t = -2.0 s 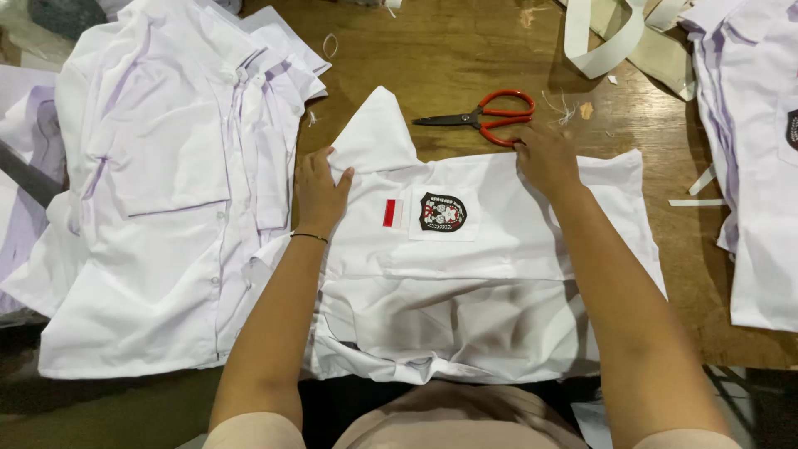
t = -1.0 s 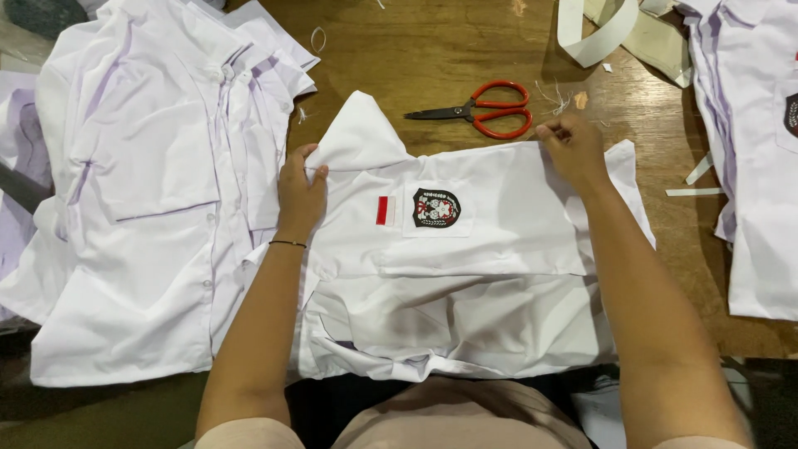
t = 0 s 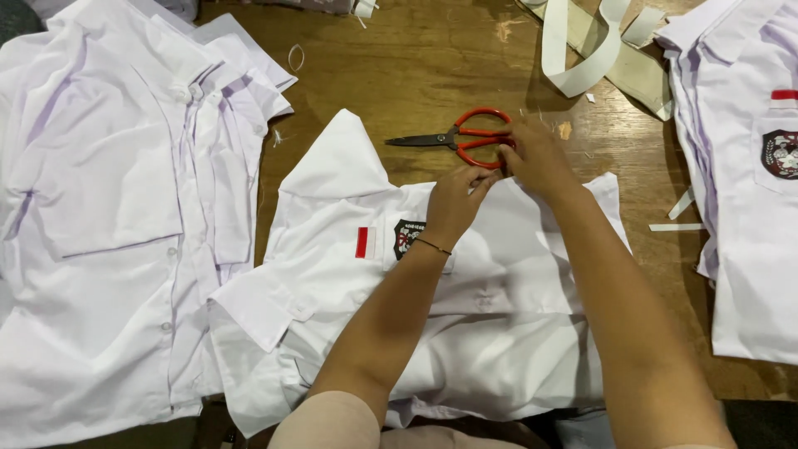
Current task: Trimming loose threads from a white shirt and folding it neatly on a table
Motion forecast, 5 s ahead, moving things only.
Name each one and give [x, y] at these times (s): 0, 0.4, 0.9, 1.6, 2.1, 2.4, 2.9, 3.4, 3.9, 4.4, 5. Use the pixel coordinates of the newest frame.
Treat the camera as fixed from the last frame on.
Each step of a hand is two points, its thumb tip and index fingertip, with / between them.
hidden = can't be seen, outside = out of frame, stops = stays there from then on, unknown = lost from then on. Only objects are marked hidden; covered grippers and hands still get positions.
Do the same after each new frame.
red-handled scissors: [456, 138] [455, 139] [566, 164] [565, 227] [560, 225] [559, 228] [571, 224] [572, 215] [566, 218] stops
left hand: [493, 179]/[493, 174] [493, 176]/[490, 172] [490, 166]/[488, 171] [503, 172]/[503, 172] [503, 175]/[505, 175] [502, 173]/[504, 176] [486, 159]/[487, 158] [495, 185]/[493, 177] [477, 159]/[476, 167] [480, 174]/[482, 177] [475, 162]/[475, 165]
right hand: [500, 147]/[498, 131] [481, 143]/[473, 120] [564, 195]/[585, 169] [566, 249]/[593, 231] [561, 249]/[586, 232] [560, 250]/[584, 237] [566, 246]/[591, 230] [565, 239]/[588, 221] [560, 243]/[582, 225] stops

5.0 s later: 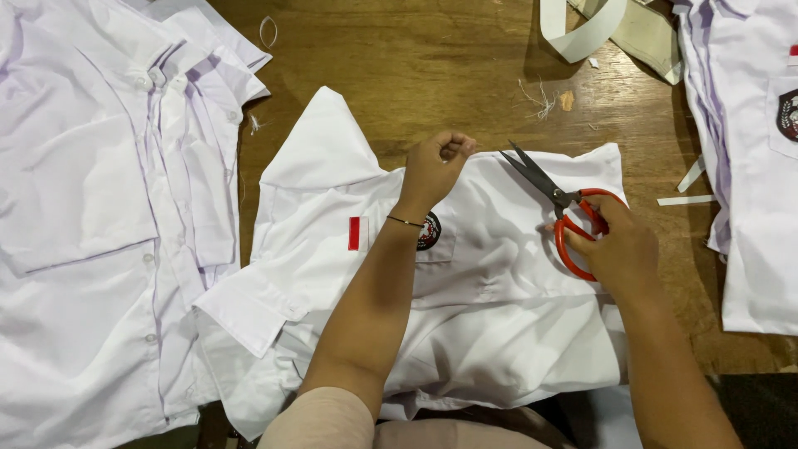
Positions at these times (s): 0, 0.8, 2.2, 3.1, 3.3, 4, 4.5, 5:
white shirt with badge and red flag patch: [444, 279] [443, 279] [436, 281] [436, 281] [436, 281] [436, 281] [437, 280] [425, 282]
red-handled scissors: [566, 201] [534, 201] [558, 156] [477, 121] stops
left hand: [472, 143]/[472, 147] [468, 138]/[469, 143] [420, 126]/[422, 122] [576, 220]/[586, 208] [527, 309]/[532, 304] [306, 360]/[312, 347] [346, 197]/[345, 180] [342, 195]/[340, 166]
right hand: [567, 232]/[585, 206] [535, 226]/[558, 208] [558, 185]/[573, 151] [493, 134]/[488, 108] [502, 137]/[495, 118] [556, 281]/[554, 267] [427, 257]/[421, 245] [350, 185]/[344, 170]

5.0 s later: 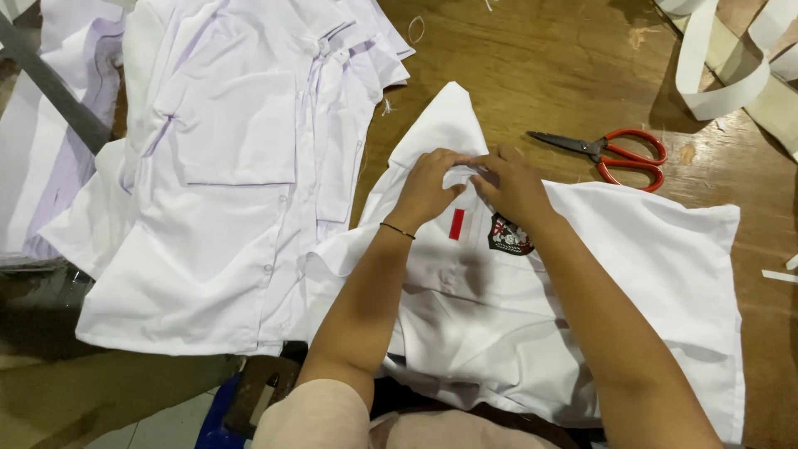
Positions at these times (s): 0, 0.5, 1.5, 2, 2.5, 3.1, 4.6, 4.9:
left hand: [463, 188]/[469, 161] [463, 178]/[466, 165] [455, 169]/[461, 157] [463, 162]/[464, 162] [469, 171]/[470, 164] [465, 158]/[464, 158] [479, 171]/[478, 167] [481, 173]/[483, 167]
right hand: [474, 180]/[473, 165] [471, 170]/[472, 164] [471, 172]/[471, 167] [476, 166]/[477, 162] [480, 164]/[480, 161] [477, 166]/[475, 160] [492, 189]/[491, 182] [607, 165]/[610, 153]

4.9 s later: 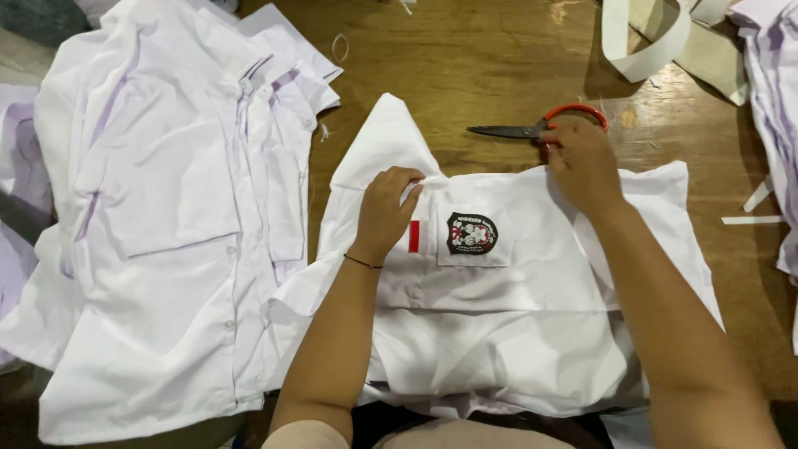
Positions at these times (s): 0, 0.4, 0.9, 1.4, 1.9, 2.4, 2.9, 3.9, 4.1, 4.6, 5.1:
red-handled scissors: [540, 133] [556, 134] [562, 114] [498, 164] [495, 197] [491, 197] [489, 193] [494, 189] [513, 170] [537, 143] [529, 142]
left hand: [421, 186]/[423, 180] [555, 182]/[553, 165] [562, 165]/[568, 146] [399, 177]/[407, 165] [412, 186]/[409, 175] [399, 175]/[402, 180] [401, 173]/[406, 179] [387, 160]/[392, 165] [370, 157]/[378, 164] [410, 181]/[412, 182] [347, 151]/[364, 178]
right hand: [546, 152]/[546, 140] [573, 147]/[570, 123] [567, 133]/[573, 103] [504, 190]/[509, 156] [498, 223]/[514, 191] [492, 220]/[509, 196] [495, 214]/[504, 189] [493, 214]/[507, 190] [512, 196]/[522, 168] [542, 159]/[550, 136] [541, 160]/[539, 138]

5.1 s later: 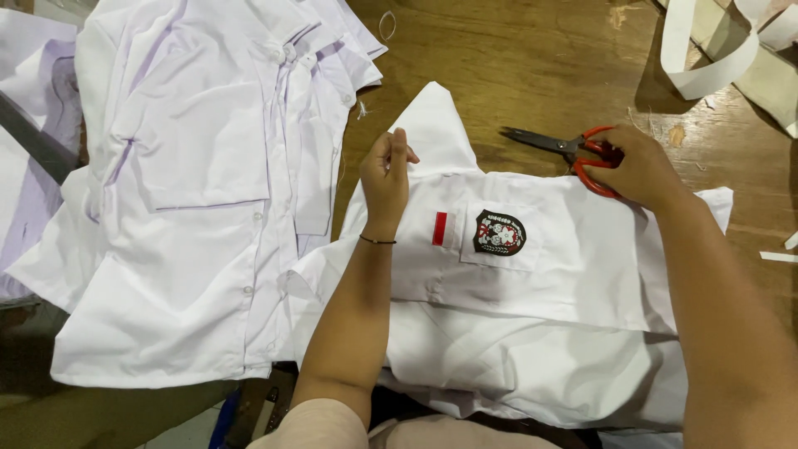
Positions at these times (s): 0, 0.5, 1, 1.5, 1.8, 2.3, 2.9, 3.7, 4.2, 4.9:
left hand: [399, 132]/[410, 162] [417, 200]/[421, 182] [362, 331]/[357, 316] [436, 324]/[437, 318] [459, 286]/[456, 277] [415, 270]/[415, 283] [456, 258]/[453, 257] [388, 308]/[407, 297] [347, 385]/[362, 378] outside
right hand: [587, 169]/[588, 146] [598, 171]/[593, 144] [563, 310]/[562, 284] [596, 351]/[593, 342] [597, 353]/[593, 344] [595, 357]/[588, 346] [594, 354]/[587, 345] [594, 349]/[587, 339] [533, 411]/[536, 406] [510, 446]/[505, 434]

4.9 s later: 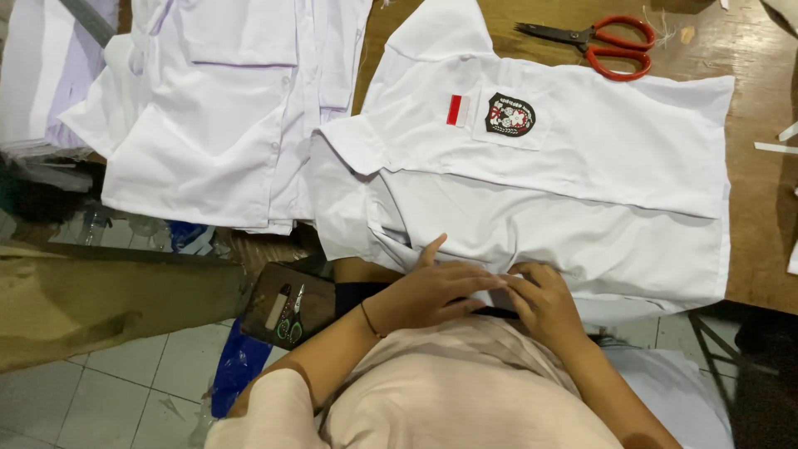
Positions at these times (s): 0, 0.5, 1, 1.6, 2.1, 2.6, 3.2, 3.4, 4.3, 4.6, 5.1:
white shirt with badge and red flag patch: [516, 175] [521, 179] [525, 179] [512, 180] [506, 192] [510, 185] [526, 180] stops
left hand: [485, 304]/[499, 281] [428, 293]/[449, 279] [428, 289]/[432, 294] [332, 247]/[320, 241] [350, 279]/[352, 247] [345, 209]/[348, 201] [468, 209]/[483, 189] [529, 207]/[507, 206] [396, 189]/[384, 177] [401, 176]/[394, 163] [399, 208]/[383, 197]
right hand: [505, 290]/[502, 281] [505, 273]/[504, 269] [456, 317]/[456, 311] [411, 294]/[408, 285] [365, 253]/[367, 248] [393, 238]/[397, 232] [528, 222]/[537, 241] [545, 225]/[531, 228] [776, 240]/[778, 241] [779, 208]/[778, 205] [741, 211]/[749, 215]

